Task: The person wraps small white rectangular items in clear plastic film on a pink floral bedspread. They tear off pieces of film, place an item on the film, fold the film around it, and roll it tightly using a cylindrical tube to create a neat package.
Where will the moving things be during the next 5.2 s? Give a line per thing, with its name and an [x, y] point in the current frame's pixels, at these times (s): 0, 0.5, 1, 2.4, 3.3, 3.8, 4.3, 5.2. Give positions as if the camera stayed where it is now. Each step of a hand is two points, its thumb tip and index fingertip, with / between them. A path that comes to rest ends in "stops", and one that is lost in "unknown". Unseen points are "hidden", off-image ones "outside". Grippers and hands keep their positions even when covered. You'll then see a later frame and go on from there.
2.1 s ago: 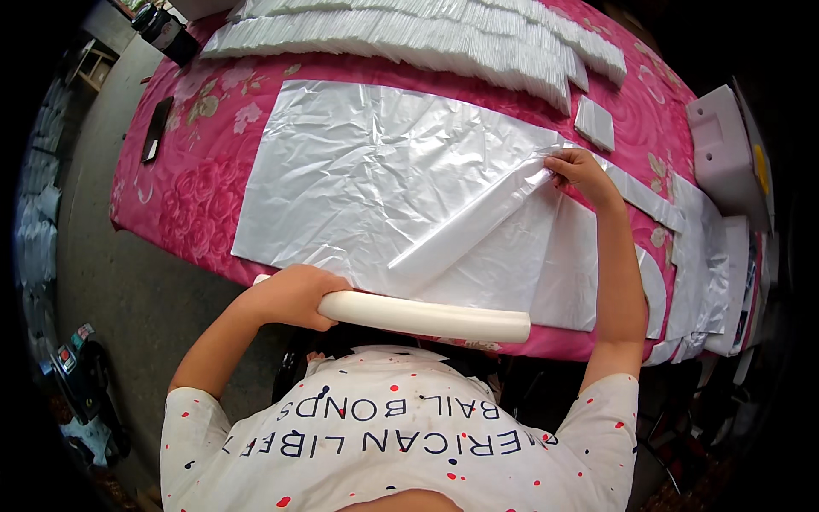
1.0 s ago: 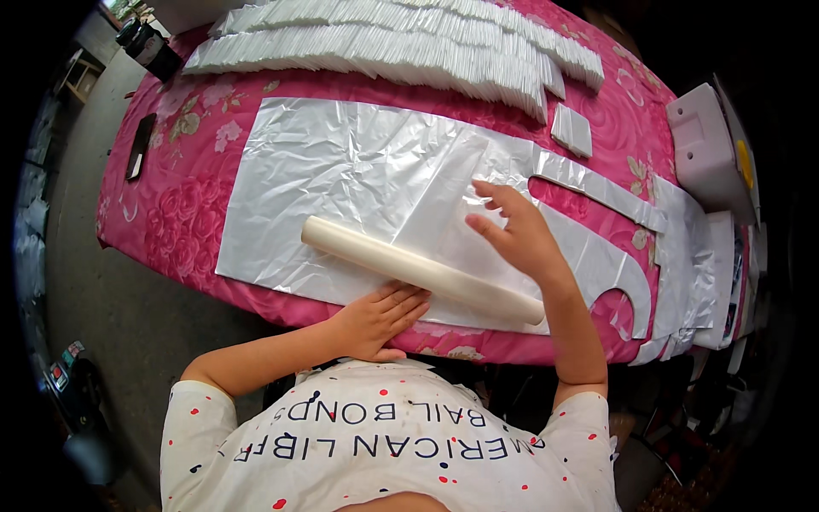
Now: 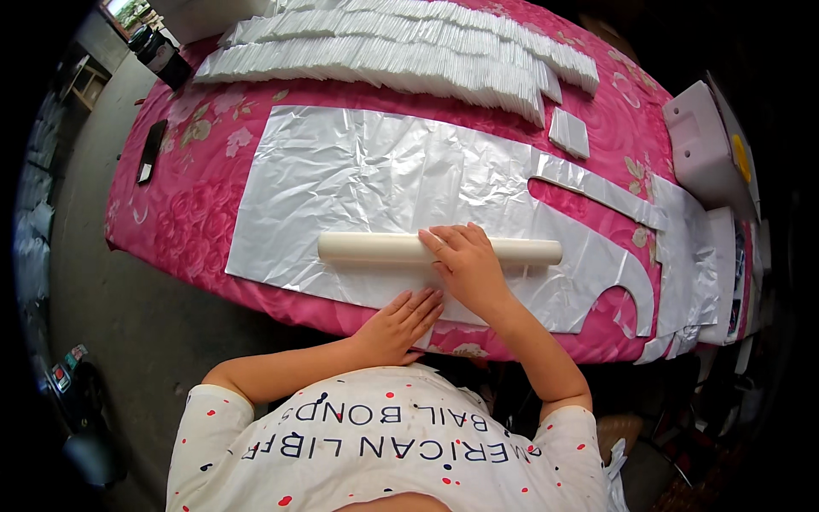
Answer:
cream cylindrical tube: [440, 250] [454, 162] stops
thin white plastic apron: [436, 221] [425, 240] [423, 299] [437, 238] [425, 226] [429, 232] [416, 295] [404, 331]
left hand: [421, 352]/[438, 305] [397, 345]/[422, 328] [397, 324]/[422, 303] [414, 255]/[430, 231] [409, 236]/[392, 200] [451, 276]/[429, 204] [438, 333]/[441, 261] [389, 344]/[414, 311]
right hand: [440, 260]/[427, 230] [452, 203]/[439, 167] [443, 291]/[426, 268] [455, 245]/[444, 222] [442, 228]/[448, 244] [439, 236]/[447, 244] [561, 509]/outside [541, 484]/[544, 493]

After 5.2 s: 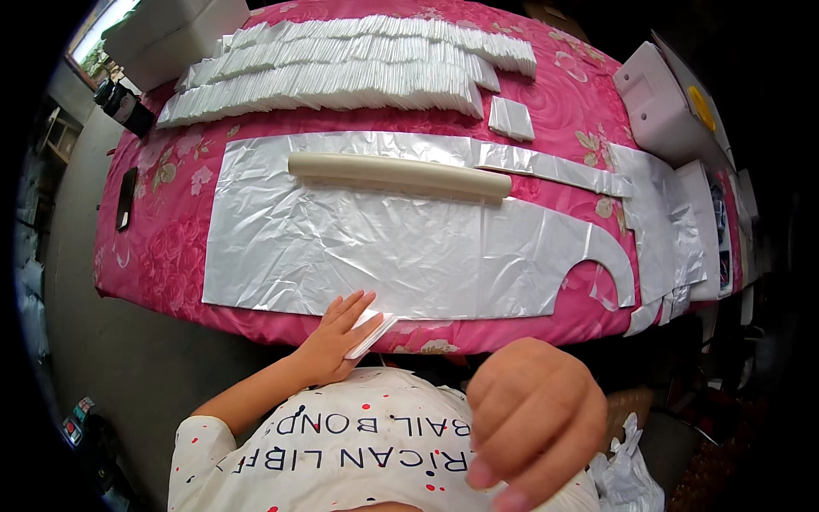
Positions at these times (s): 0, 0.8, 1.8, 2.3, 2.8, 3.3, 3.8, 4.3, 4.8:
cream cylindrical tube: [399, 174] [399, 174] [412, 215] [420, 265] [437, 264] [458, 258] stops
thin white plastic apron: [371, 333] [526, 118] [539, 121] stops
thin white plastic apron: [365, 229] [365, 229] [365, 229] [365, 229] [365, 229] [365, 229] [390, 221] [368, 221] [370, 220]
left hand: [363, 350]/[381, 314] [390, 291]/[394, 254] [382, 333]/[388, 306] [384, 344]/[392, 320] [436, 301]/[436, 250] [468, 307]/[474, 256] [473, 305]/[479, 257] [287, 233]/[291, 233] [431, 266]/[435, 229]
right hand: [488, 467]/[475, 474] [543, 127]/[541, 120] [458, 266]/[455, 223] [434, 318]/[438, 262] [442, 294]/[454, 254] [592, 258]/[602, 240] [604, 264]/[607, 260] [447, 332]/[466, 302] [441, 352]/[462, 350]

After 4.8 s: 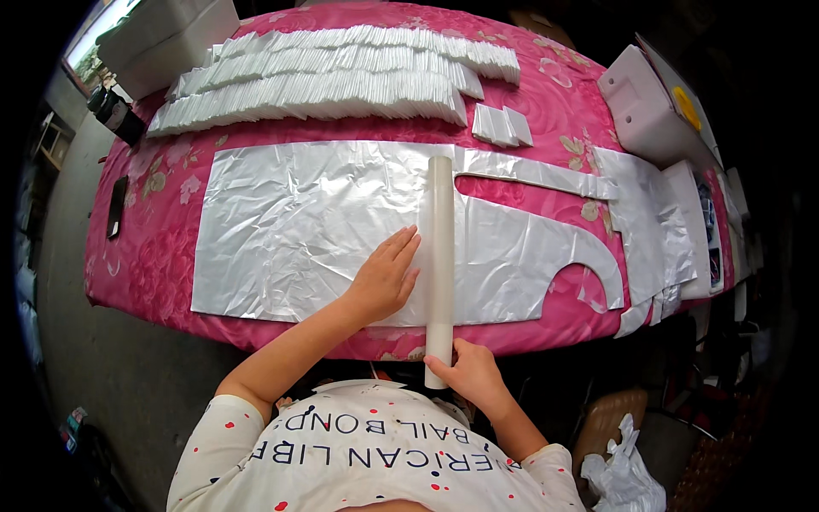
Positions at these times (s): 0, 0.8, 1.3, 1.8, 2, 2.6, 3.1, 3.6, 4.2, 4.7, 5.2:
cream cylindrical tube: [440, 269] [437, 269] [437, 269] [437, 269] [443, 272] [441, 273] [435, 267] [294, 254] [224, 244] [264, 219] [326, 311]
thin white plastic apron: [352, 232] [348, 234] [344, 239] [337, 235] [342, 237] [337, 231] [329, 240] [323, 225] [255, 223] [307, 170] [355, 280]
right hand: [425, 359]/[447, 357] [534, 157]/[527, 148] [304, 180]/[305, 166] [265, 302]/[238, 251] [410, 286]/[400, 257] [429, 308]/[422, 275] [442, 316]/[436, 275] [287, 314]/[269, 287] [202, 247]/[203, 207] [221, 231]/[236, 211] [369, 189]/[375, 186]

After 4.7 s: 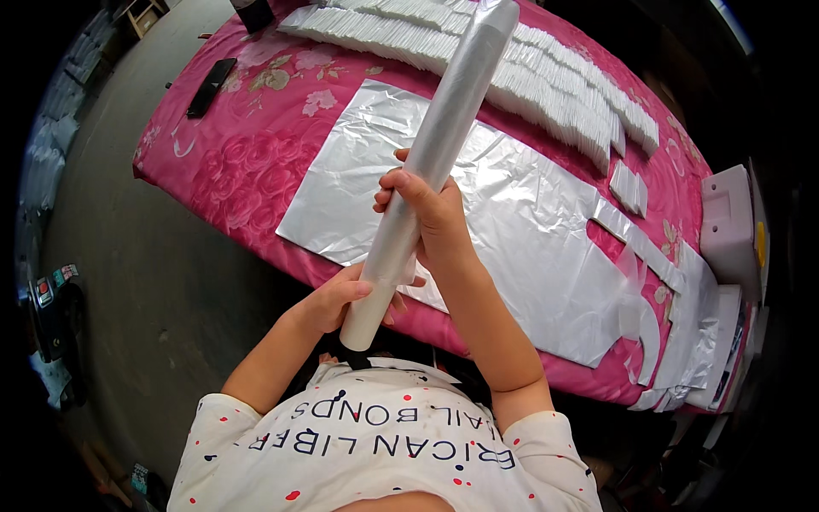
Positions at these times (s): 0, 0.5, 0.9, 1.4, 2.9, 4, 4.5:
cream cylindrical tube: [425, 177] [426, 288] [420, 296] [409, 306] [495, 266] [535, 186] [534, 190]
thin white plastic apron: [442, 138] [456, 267] [457, 270] [503, 254] [507, 229] [490, 252] [486, 272]
left hand: [366, 276]/[404, 262] [393, 331]/[402, 332] [380, 341]/[392, 343] [332, 361]/[348, 355] [458, 363]/[488, 310] [448, 345]/[482, 320] [437, 350]/[454, 338]
right hand: [398, 173]/[398, 154] [520, 194]/[517, 190] [522, 216]/[520, 222] [573, 212]/[573, 218] [530, 245]/[538, 212] [538, 205]/[534, 176] [497, 300]/[481, 273]

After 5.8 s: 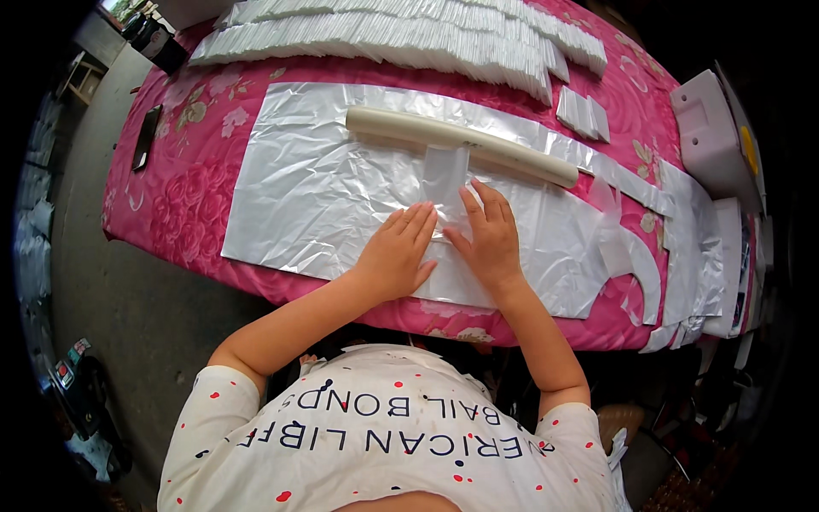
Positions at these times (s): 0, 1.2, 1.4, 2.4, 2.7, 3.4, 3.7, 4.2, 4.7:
thin white plastic apron: [443, 198] [437, 215] [437, 215] [434, 248] [383, 322] [620, 111] [597, 120] [608, 127] [608, 127]
thin white plastic apron: [377, 195] [377, 195] [377, 195] [377, 195] [377, 195] [377, 195] [377, 195] [461, 197] [471, 211]
left hand: [427, 258]/[433, 213] [419, 224]/[400, 180] [423, 220]/[407, 172] [440, 297]/[440, 220] [374, 337]/[392, 297] [398, 290]/[406, 242] [396, 281]/[404, 234] [407, 269]/[428, 229] [461, 169]/[487, 136]
right hand: [456, 222]/[466, 193] [452, 222]/[455, 233] [452, 222]/[457, 235] [468, 265]/[481, 250] [434, 313]/[433, 288] [626, 127]/[627, 120] [601, 147]/[602, 129] [620, 226]/[634, 201] [637, 210]/[645, 192]

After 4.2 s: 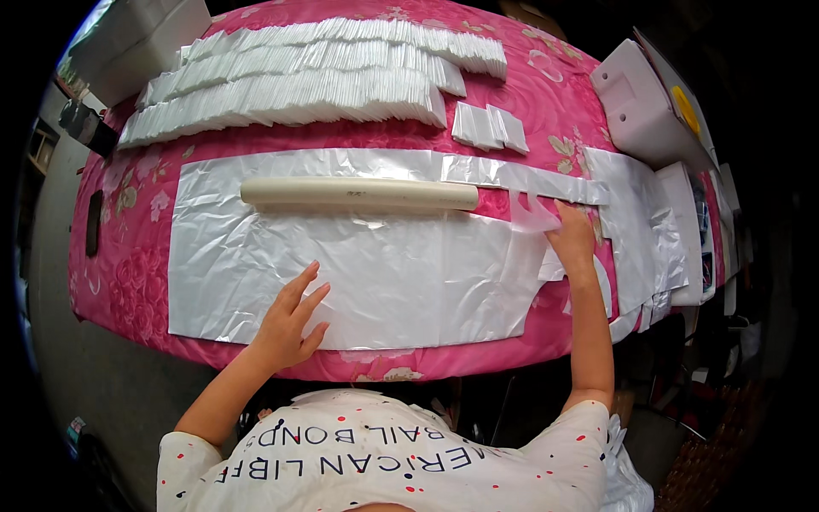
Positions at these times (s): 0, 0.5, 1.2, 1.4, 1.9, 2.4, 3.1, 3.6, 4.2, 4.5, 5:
cream cylindrical tube: [360, 193] [359, 194] [420, 281] stops
thin white plastic apron: [346, 253] [359, 262] [332, 249] [333, 248] [338, 246] [339, 251] [331, 242] [326, 244] [322, 248] [322, 247] [319, 255]
left hand: [323, 324]/[329, 286] [359, 216]/[375, 180] [415, 303]/[429, 298] [411, 302]/[431, 297] [420, 327]/[438, 290] [432, 325]/[448, 285] [204, 274]/[206, 266] [396, 292]/[401, 253] [402, 299]/[401, 253] stops
right hand: [548, 229]/[559, 200] [562, 209]/[568, 187] [590, 282]/[598, 270] [586, 281]/[590, 271] [596, 281]/[604, 275] [578, 280]/[583, 281] [411, 370]/[444, 349] [409, 379]/[437, 366] [423, 179]/[423, 216] [515, 154]/[506, 145] [278, 180]/[272, 166]

